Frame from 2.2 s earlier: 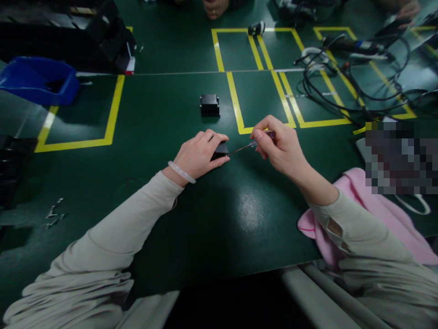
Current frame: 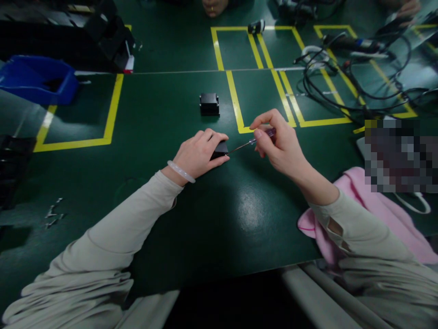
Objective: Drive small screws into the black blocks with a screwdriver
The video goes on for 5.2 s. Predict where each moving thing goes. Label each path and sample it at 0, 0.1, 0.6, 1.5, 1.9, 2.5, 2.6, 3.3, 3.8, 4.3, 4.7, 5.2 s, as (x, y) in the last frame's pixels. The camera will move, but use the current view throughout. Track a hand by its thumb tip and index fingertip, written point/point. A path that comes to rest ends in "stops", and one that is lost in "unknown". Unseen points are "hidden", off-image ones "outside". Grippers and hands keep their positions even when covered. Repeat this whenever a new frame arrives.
small purple-handled screwdriver: (256, 140) (256, 141) (255, 142) (256, 140) (256, 141) (256, 140) (256, 140) (260, 146) (263, 149) stops
right hand: (254, 131)/(252, 134) (254, 131)/(252, 136) (251, 133)/(253, 137) (252, 133)/(252, 135) (251, 134)/(252, 136) (252, 133)/(250, 132) (252, 132)/(251, 134) (259, 138)/(264, 142) (263, 141)/(267, 145) (260, 145)/(267, 154) (263, 142)/(264, 145) (263, 145)/(264, 144)

